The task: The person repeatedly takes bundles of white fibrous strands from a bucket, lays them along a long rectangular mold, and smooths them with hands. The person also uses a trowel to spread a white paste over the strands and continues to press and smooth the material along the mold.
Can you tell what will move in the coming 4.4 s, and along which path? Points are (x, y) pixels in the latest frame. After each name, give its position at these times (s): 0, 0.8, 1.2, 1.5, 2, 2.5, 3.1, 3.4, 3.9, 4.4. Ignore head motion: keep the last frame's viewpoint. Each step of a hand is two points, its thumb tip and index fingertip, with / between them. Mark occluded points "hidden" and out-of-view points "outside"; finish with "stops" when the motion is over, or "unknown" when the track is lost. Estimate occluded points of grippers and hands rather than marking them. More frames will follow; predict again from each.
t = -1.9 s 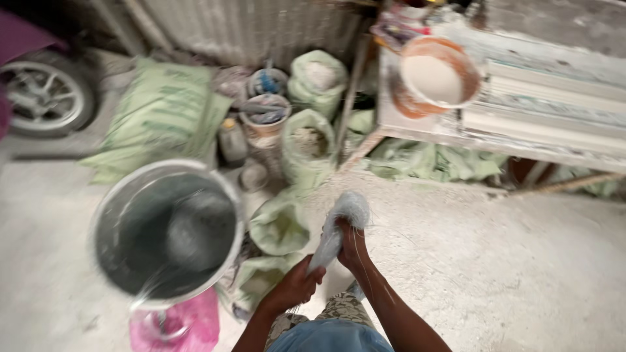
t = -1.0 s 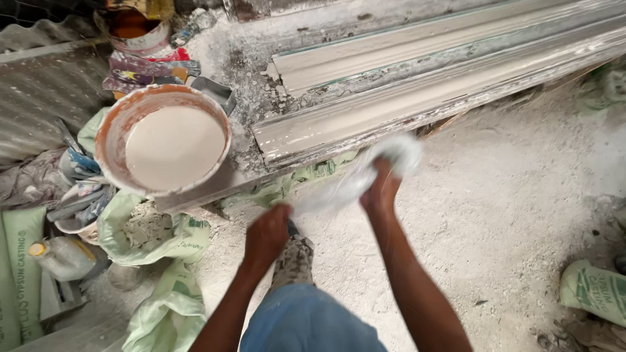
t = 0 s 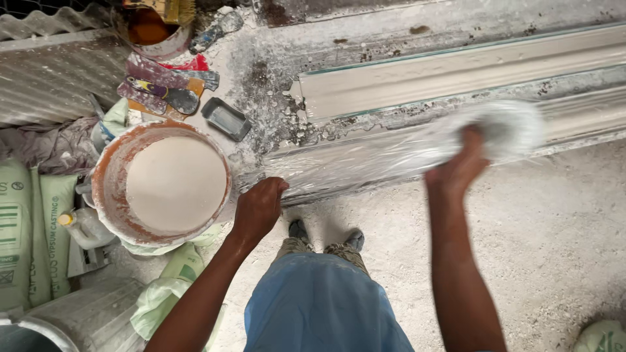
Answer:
bundle of white fiber strands: (474, 127) (547, 91) (426, 133) (558, 73) (554, 66) (546, 89) (542, 130) outside outside outside
left hand: (281, 186)/(281, 185) (299, 182)/(296, 179) (361, 195)/(363, 188) (326, 184)/(317, 174) (371, 178)/(369, 175) (406, 180)/(406, 180) (453, 178)/(451, 179) (459, 167)/(455, 167) (429, 160)/(425, 162) (373, 173)/(369, 172)
right hand: (457, 133)/(466, 132) (547, 99)/(542, 92) (449, 137)/(437, 130) (539, 93)/(534, 81) (563, 79)/(539, 78) (540, 101)/(528, 93) (548, 124)/(531, 131) outside outside outside

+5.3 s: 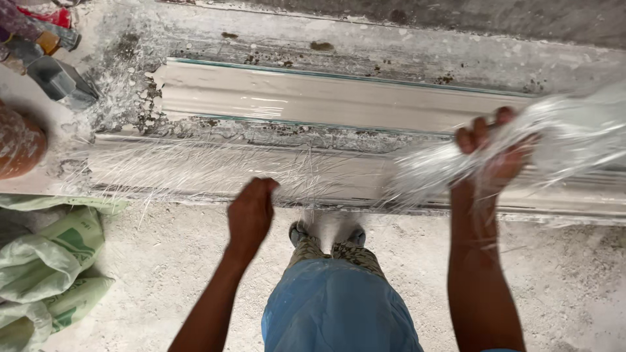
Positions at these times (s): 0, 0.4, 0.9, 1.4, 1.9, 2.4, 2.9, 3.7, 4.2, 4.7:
bundle of white fiber strands: (504, 142) (447, 168) (571, 160) (614, 141) (615, 146) (565, 158) outside outside outside outside
left hand: (268, 188)/(273, 187) (352, 212)/(352, 193) (337, 188)/(323, 170) (359, 197)/(356, 191) (425, 203)/(428, 202) (474, 220)/(476, 217) (421, 194)/(416, 193) (438, 187)/(420, 173) (476, 194)/(468, 193) (550, 213)/(545, 214)
right hand: (533, 129)/(498, 127) (470, 164)/(447, 157) (589, 162)/(557, 150) outside/(615, 115) (611, 140)/(587, 145) (567, 167)/(544, 156) outside outside/(609, 154) outside outside

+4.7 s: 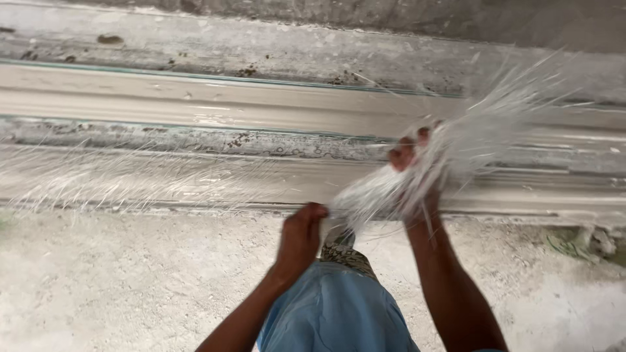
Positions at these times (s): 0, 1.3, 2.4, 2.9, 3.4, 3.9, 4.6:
bundle of white fiber strands: (430, 161) (430, 162) (606, 155) (524, 142) (583, 148) (522, 176) (548, 178)
left hand: (321, 210)/(325, 211) (187, 187)/(166, 174) (301, 197)/(300, 197) (268, 192)/(253, 181) (381, 202)/(378, 204) (434, 218)/(431, 215) (400, 207)/(380, 187)
right hand: (449, 145)/(426, 148) (432, 156)/(413, 154) (614, 147)/(612, 127) (514, 146)/(501, 141) (607, 127)/(599, 108) (545, 175)/(516, 164) (560, 174)/(532, 174)

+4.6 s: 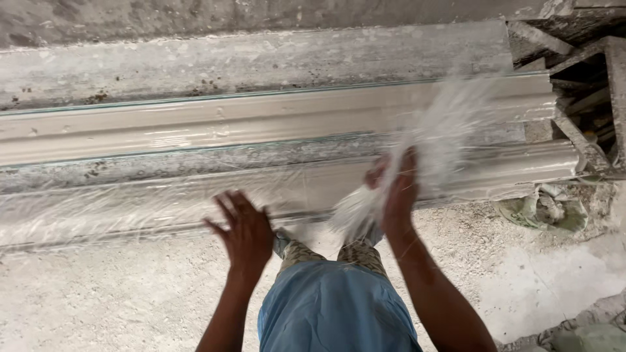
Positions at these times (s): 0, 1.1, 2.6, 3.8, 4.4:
bundle of white fiber strands: (406, 158) (625, 117) outside outside outside
left hand: (268, 211)/(245, 193) (346, 198)/(342, 201) (400, 193)/(386, 170) (470, 182)/(466, 186) (485, 180)/(466, 162)
right hand: (416, 152)/(392, 157) outside outside outside outside/(615, 130)

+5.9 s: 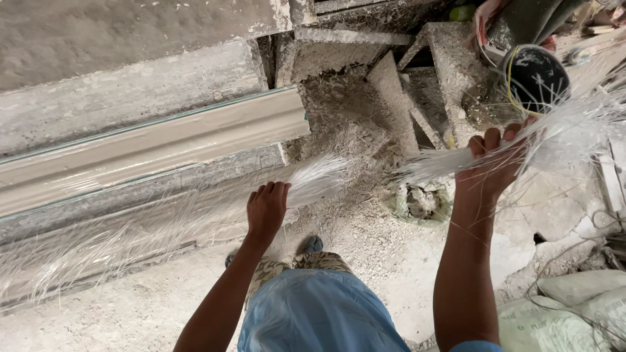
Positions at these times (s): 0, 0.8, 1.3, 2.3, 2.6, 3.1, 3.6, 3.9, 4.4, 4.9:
bundle of white fiber strands: (518, 147) (480, 136) (427, 127) (499, 128) (497, 147) (368, 135) (351, 95) (239, 138) (33, 195) outside
left hand: (286, 187)/(281, 190) (248, 199)/(245, 197) (204, 218)/(202, 215) (304, 187)/(301, 188) (296, 192)/(288, 192) (281, 211)/(287, 213) (124, 237)/(124, 235) (53, 260)/(53, 257) outside outside
right hand: (531, 138)/(530, 119) (481, 128)/(473, 115) (422, 118)/(415, 107) (504, 119)/(492, 107) (508, 137)/(497, 128) (369, 126)/(352, 124) (356, 79)/(343, 75) (235, 125)/(226, 121) (22, 185)/(9, 175) outside

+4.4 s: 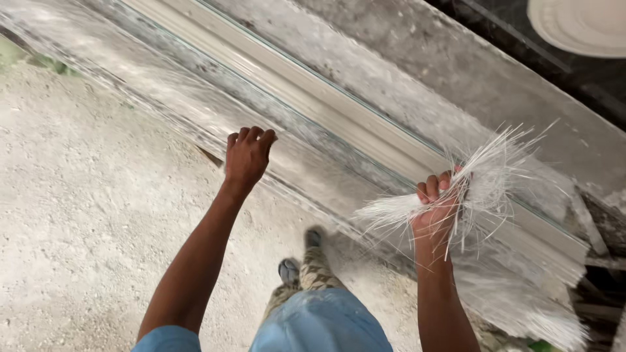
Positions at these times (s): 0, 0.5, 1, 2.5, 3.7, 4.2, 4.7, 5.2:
bundle of white fiber strands: (455, 191) (365, 150) (402, 166) (185, 51) outside outside outside outside
left hand: (270, 143)/(270, 139) (271, 157)/(272, 162) (219, 126)/(214, 121) (96, 43)/(103, 31) outside outside outside outside
right hand: (458, 181)/(457, 169) (386, 141)/(381, 133) (413, 163)/(412, 152) (199, 46)/(195, 34) outside outside outside outside

